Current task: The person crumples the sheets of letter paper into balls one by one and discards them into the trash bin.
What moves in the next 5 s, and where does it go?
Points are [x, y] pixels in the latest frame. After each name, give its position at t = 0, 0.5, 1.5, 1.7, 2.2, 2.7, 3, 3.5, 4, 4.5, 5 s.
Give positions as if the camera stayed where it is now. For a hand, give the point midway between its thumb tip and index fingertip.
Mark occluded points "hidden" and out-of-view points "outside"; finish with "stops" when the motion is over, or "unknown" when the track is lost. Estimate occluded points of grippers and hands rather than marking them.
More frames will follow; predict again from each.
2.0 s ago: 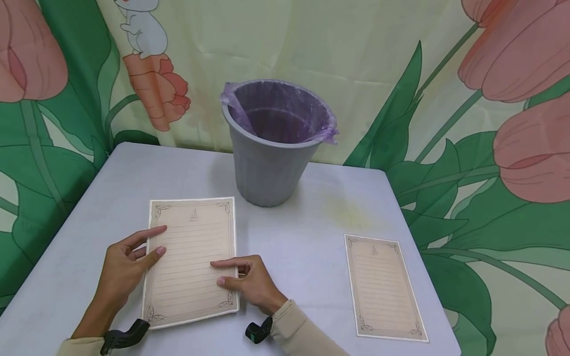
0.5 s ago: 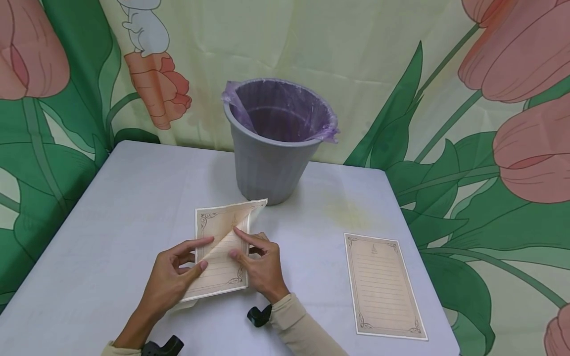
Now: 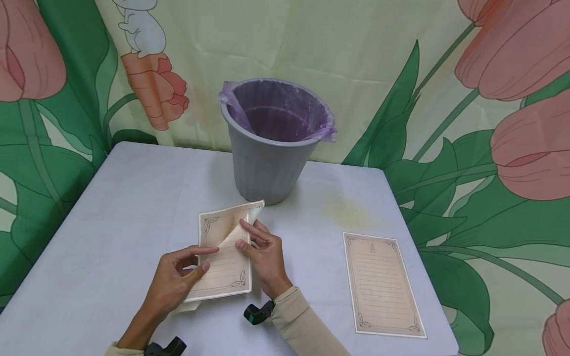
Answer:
beige lined letter paper: [224, 255] [227, 253] [223, 261] [223, 262] [222, 261] [225, 262] [226, 263] [228, 263] [231, 263] [235, 263] [236, 264]
left hand: [215, 259] [218, 257] [214, 247] [213, 246] [217, 249] [222, 249] [225, 248] [227, 250] [230, 250] stops
right hand: [239, 231] [241, 228] [233, 234] [235, 238] [228, 239] [232, 243] [233, 240] [234, 242] [237, 244] stops

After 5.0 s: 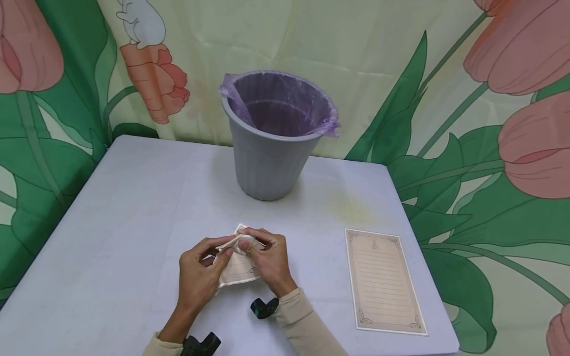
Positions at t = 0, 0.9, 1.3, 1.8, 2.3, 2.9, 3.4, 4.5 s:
right hand: [240, 238] [241, 238] [239, 239] [239, 237] [241, 249] [237, 245] [237, 243] [263, 241]

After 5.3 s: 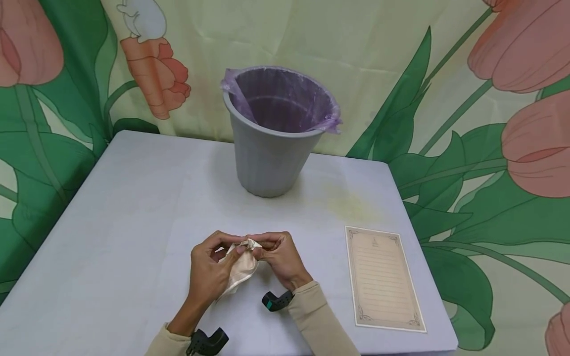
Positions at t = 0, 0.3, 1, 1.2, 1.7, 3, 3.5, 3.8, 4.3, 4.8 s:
beige lined letter paper: [242, 264] [244, 265] [241, 256] [235, 260] [235, 262] [244, 259] [238, 254] [242, 250] [240, 248] [237, 246]
right hand: [251, 245] [248, 240] [248, 237] [244, 240] [239, 246] [248, 240] [242, 243] [238, 250] [240, 244] [242, 241]

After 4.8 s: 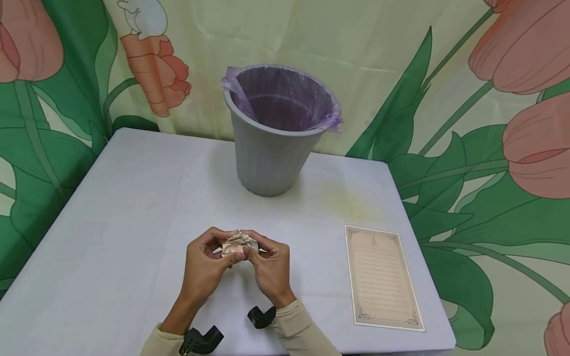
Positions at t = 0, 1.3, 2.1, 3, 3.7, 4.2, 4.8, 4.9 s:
beige lined letter paper: [237, 245] [243, 248] [242, 245] [239, 245] [247, 251] [249, 247] [243, 255] [241, 255]
right hand: [242, 240] [249, 243] [251, 237] [245, 240] [250, 249] [247, 245] [247, 250] [246, 250]

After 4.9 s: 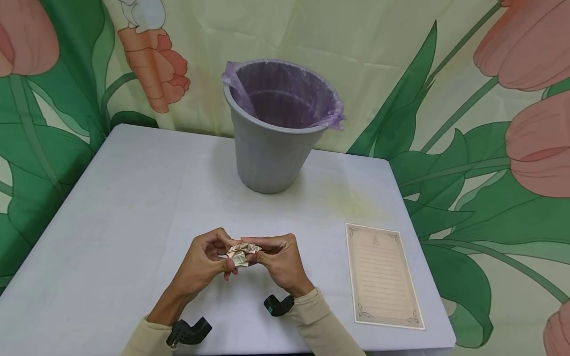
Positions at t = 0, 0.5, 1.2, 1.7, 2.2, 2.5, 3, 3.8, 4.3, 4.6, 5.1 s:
beige lined letter paper: [242, 253] [245, 248] [249, 244] [254, 242] [256, 237] [256, 234] [260, 230] [267, 208] [274, 191] [278, 175] [284, 145]
left hand: [242, 256] [240, 247] [250, 248] [255, 245] [254, 240] [258, 237] [258, 232] [264, 210] [271, 192] [274, 174] [281, 144]
right hand: [246, 249] [241, 247] [248, 243] [254, 238] [258, 238] [264, 236] [265, 229] [274, 208] [281, 190] [285, 174] [291, 142]

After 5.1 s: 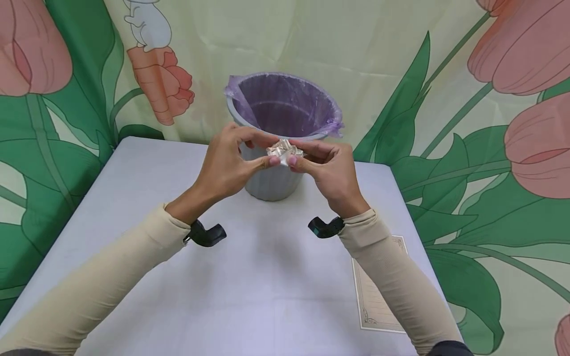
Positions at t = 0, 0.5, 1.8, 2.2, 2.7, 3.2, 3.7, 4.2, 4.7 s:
beige lined letter paper: [284, 151] [288, 120] hidden hidden hidden hidden hidden hidden hidden
left hand: [281, 150] [287, 118] [291, 88] [295, 100] [306, 144] [312, 185] [323, 218] [343, 245] [354, 262]
right hand: [291, 149] [294, 117] [296, 91] [314, 93] [339, 127] [352, 174] [368, 211] [386, 241] [403, 257]

